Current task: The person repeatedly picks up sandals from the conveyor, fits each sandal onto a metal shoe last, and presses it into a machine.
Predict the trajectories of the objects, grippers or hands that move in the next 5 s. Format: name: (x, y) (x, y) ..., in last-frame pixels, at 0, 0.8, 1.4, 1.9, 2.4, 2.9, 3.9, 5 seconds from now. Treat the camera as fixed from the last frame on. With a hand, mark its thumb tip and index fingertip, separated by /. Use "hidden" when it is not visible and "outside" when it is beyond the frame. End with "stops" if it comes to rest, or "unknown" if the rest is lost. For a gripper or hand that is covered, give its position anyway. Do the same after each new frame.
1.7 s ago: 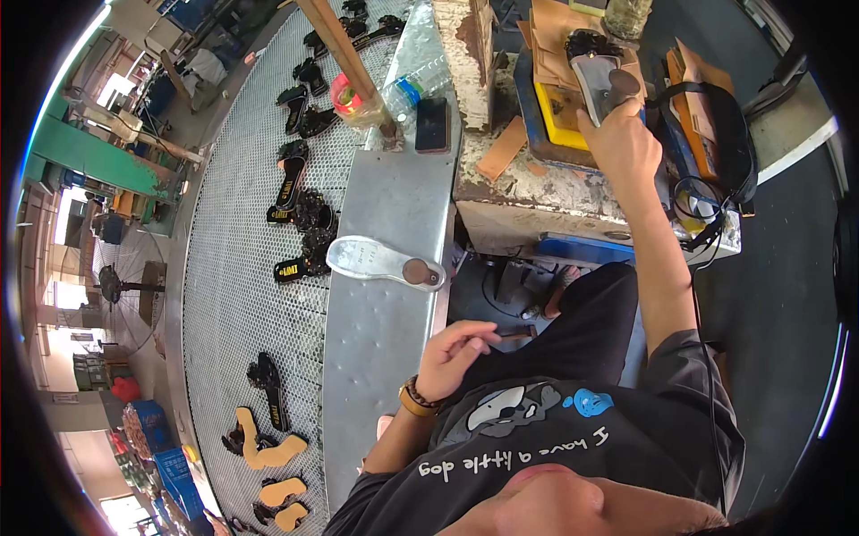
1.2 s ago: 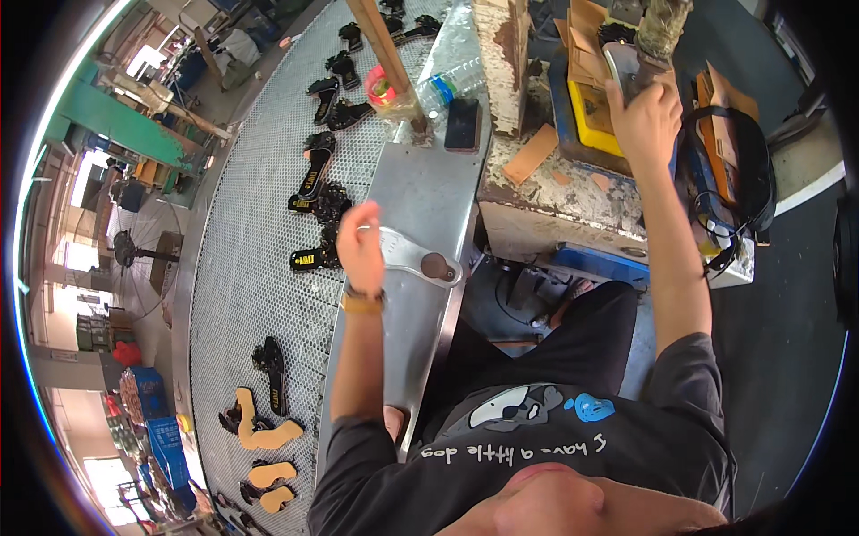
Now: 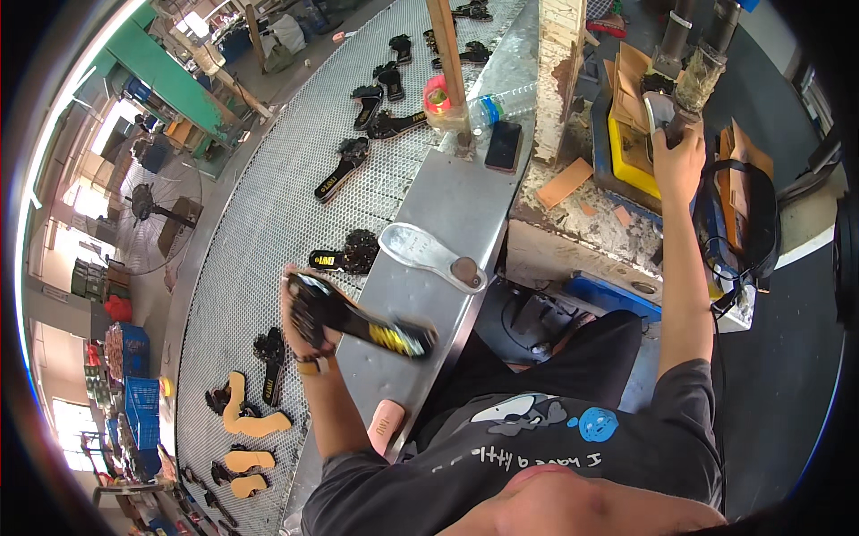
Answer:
metal shoe last with peg: (660, 113) (384, 381) (529, 271) (654, 126) (662, 115) (661, 109) (384, 325) (389, 325)
black embellished sandal: (656, 86) (262, 308) stops
black embellished sandal: (356, 319) (298, 347) (514, 244) (649, 101) (653, 91) (654, 87) (279, 361) (279, 361)
black embellished sandal: (344, 256) (344, 256) (344, 256) (344, 256) (344, 256) (329, 300) (291, 376) (382, 484)
left hand: (289, 288)/(294, 262) (310, 344)/(329, 325) (502, 374)/(514, 318) (512, 384)/(529, 370) (330, 286)/(331, 263) (315, 311)/(312, 289) (284, 370)/(298, 346) (407, 519)/(395, 475)
right hand: (665, 131)/(680, 135) (429, 398)/(415, 374) (538, 318)/(552, 289) (638, 146)/(674, 157) (647, 130)/(679, 137) (666, 109)/(681, 110) (434, 335)/(427, 320) (466, 282)/(471, 266)

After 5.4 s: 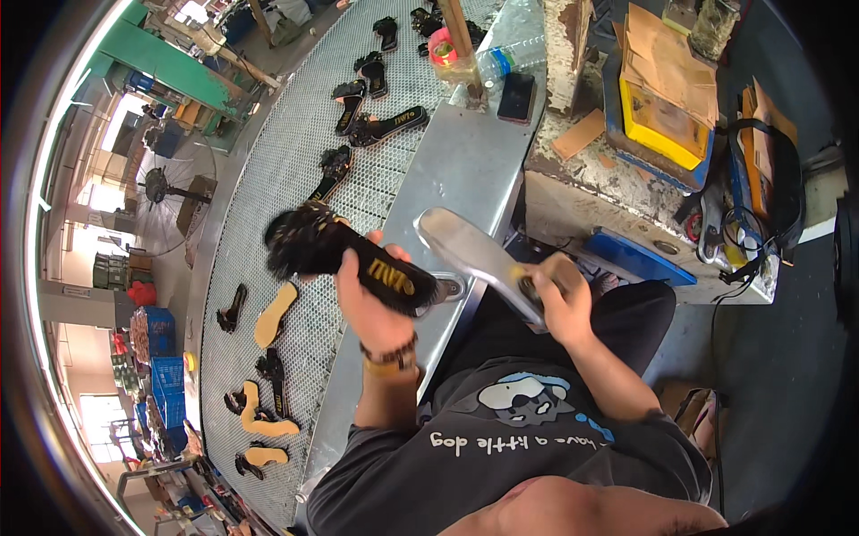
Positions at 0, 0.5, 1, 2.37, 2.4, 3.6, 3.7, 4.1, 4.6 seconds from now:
metal shoe last with peg: (483, 261) (483, 260) (678, 118) (678, 69) (676, 65) (475, 268) (532, 237) (680, 90) (680, 58)
black embellished sandal: (349, 261) (460, 229) (673, 79) (660, 31) (658, 29) (226, 270) stops
black embellished sandal: (330, 174) (330, 174) (330, 174) (301, 208) (296, 206) (432, 231) (489, 186) (668, 55) (666, 28)
left hand: (344, 260)/(353, 226) (499, 270)/(501, 241) (540, 384)/(575, 359) (314, 224)/(303, 222) (312, 222)/(306, 220) (487, 286)/(478, 246) (540, 312)/(529, 249) (541, 337)/(559, 324) (351, 144)/(347, 132)
right hand: (532, 275)/(535, 281) (501, 314)/(522, 285) (658, 142)/(695, 154) (691, 98)/(712, 85) (687, 90)/(708, 79) (495, 330)/(513, 280) (548, 282)/(569, 243) (658, 108)/(700, 122) (674, 79)/(712, 91)

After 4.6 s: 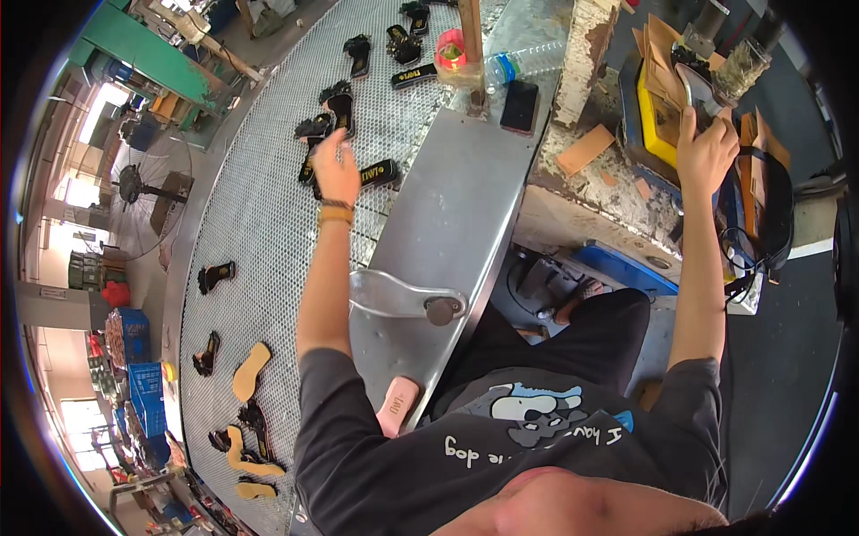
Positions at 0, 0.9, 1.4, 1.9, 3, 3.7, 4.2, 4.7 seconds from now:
metal shoe last with peg: (698, 92) (699, 105) (418, 334) (522, 270) (694, 98) (694, 90) (694, 93) (430, 287)
black embellished sandal: (690, 63) (697, 70) (604, 136) (604, 136) (526, 216) (218, 318) stops
black embellished sandal: (313, 142) (288, 194) (424, 363) (483, 237) (702, 73) (692, 68) (690, 74) (312, 368)
black embellished sandal: (372, 176) (372, 176) (372, 176) (372, 176) (372, 176) (348, 222) (327, 262) (352, 284)
left hand: (348, 148)/(344, 135) (300, 195)/(303, 197) (389, 319)/(412, 301) (520, 271)/(530, 244) (513, 231)/(508, 211) (324, 232)/(313, 225) (316, 253)/(347, 238) (336, 288)/(354, 263)
right hand: (687, 111)/(721, 124) (700, 105)/(718, 109) (470, 358)/(467, 350) (522, 320)/(555, 279) (674, 107)/(713, 117) (693, 112)/(718, 108) (692, 98)/(704, 92) (469, 297)/(463, 282)

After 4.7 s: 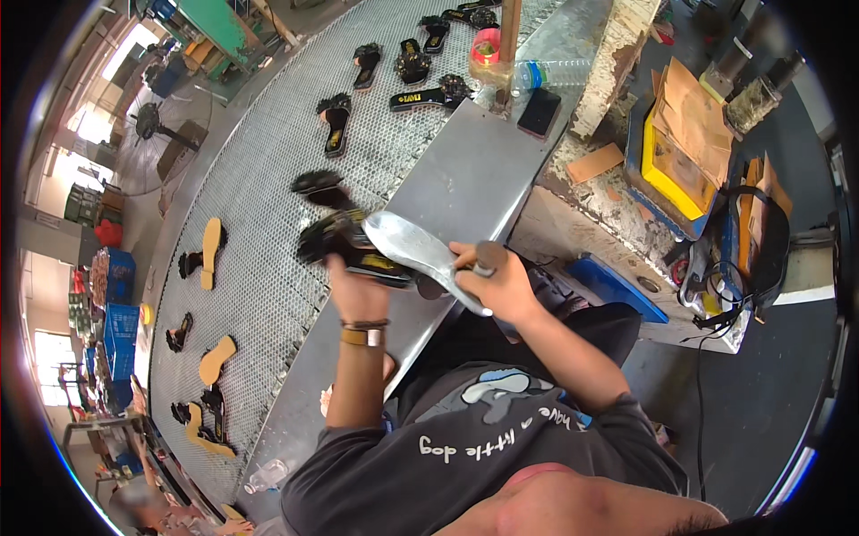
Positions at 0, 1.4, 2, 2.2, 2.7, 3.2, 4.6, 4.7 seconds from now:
metal shoe last with peg: (427, 284) (438, 328) (597, 269) (701, 164) (701, 140) (710, 128) (430, 339) (431, 357)
metal shoe last with peg: (427, 259) (440, 199) stops
black embellished sandal: (349, 247) (356, 229) (593, 223) (714, 122) (707, 107) (712, 95) (326, 309) (326, 309)
black embellished sandal: (429, 96) (429, 96) (429, 96) (429, 96) (429, 96) (429, 96) (341, 330) (338, 316)
left hand: (331, 250)/(353, 229) (357, 251)/(372, 238) (547, 339)/(557, 284) (533, 352)/(554, 336) (509, 339)/(519, 330) (406, 123)/(404, 106) (340, 321)/(363, 304) (349, 328)/(379, 309)
right hand: (462, 277)/(458, 262) (459, 333)/(465, 325) (574, 308)/(598, 280) (667, 193)/(693, 199) (673, 151)/(705, 169) (695, 138)/(723, 152) (449, 359)/(438, 341) (447, 368)/(437, 352)

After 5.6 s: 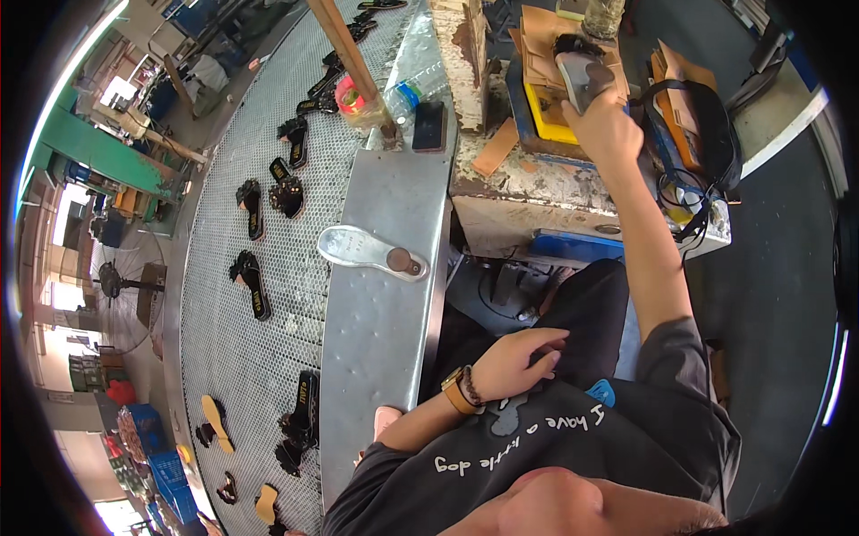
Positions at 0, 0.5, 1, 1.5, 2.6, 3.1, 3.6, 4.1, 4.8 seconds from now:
metal shoe last with peg: (582, 79) (570, 60) (576, 49) (571, 48) (382, 398) (511, 226) (569, 67) (572, 49) (573, 60)
black embellished sandal: (574, 48) (559, 30) (561, 21) (556, 21) (291, 390) stops
black embellished sandal: (285, 188) (285, 188) (284, 194) (245, 236) (336, 376) (465, 202) (555, 34) (546, 23) (550, 36)
black embellished sandal: (250, 283) (250, 283) (250, 283) (250, 283) (250, 283) (250, 283) (250, 283) (239, 326) (269, 371)
left hand: (553, 359)/(564, 331) (451, 312)/(462, 304) (303, 209)/(261, 221) (231, 255)/(216, 262) (370, 388)/(381, 366) (511, 368)/(504, 318) (467, 351)/(480, 338) (254, 328)/(232, 333) (301, 347)/(300, 325)
right hand: (567, 107)/(605, 107) (556, 88)/(599, 88) (569, 67)/(600, 68) (577, 64)/(600, 61) (423, 403)/(417, 397) (525, 253)/(532, 233) (550, 92)/(592, 92) (568, 72)/(597, 72) (575, 58)/(584, 54)

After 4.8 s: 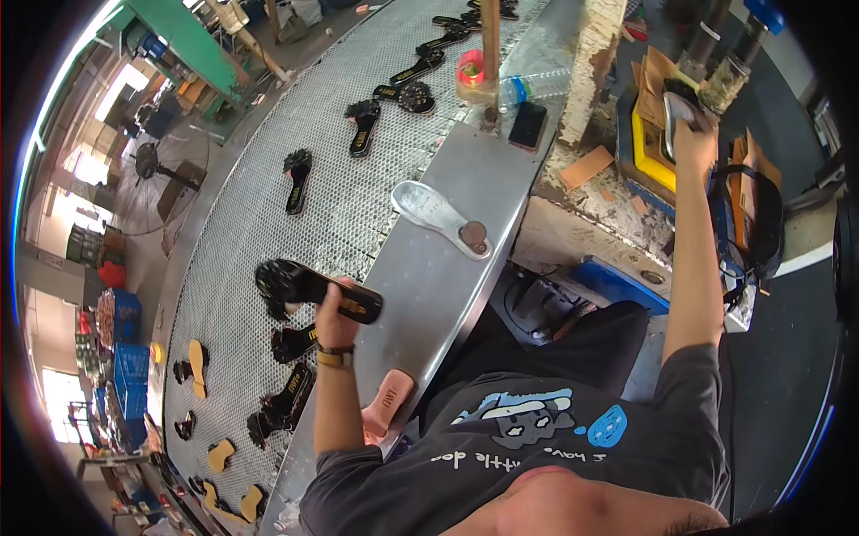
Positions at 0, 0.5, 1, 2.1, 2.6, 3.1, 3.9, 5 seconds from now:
metal shoe last with peg: (679, 118) (411, 306) (420, 311) stops
metal shoe last with peg: (440, 218) (440, 218) (434, 220) (673, 141) (677, 117) (688, 112) (607, 165) (649, 179)
black embellished sandal: (680, 92) (259, 343) stops
black embellished sandal: (315, 291) (312, 343) (332, 309) (679, 111) (669, 86) (673, 80) (605, 139) (259, 250)
black embellished sandal: (297, 181) (297, 181) (297, 181) (297, 181) (297, 181) (280, 206) (391, 287) (656, 123)
left hand: (340, 284)/(344, 262) (307, 334)/(326, 316) (336, 312)/(327, 297) (546, 373)/(571, 352) (407, 284)/(419, 270) (294, 229)/(278, 229) (388, 299)/(417, 289) (554, 387)/(576, 360)
right hand: (680, 117)/(688, 117) (436, 329)/(427, 317) (457, 250)/(462, 236) (650, 157)/(681, 174) (662, 126)/(702, 140) (686, 128)/(707, 136) (612, 185)/(618, 178) (637, 205)/(657, 205)

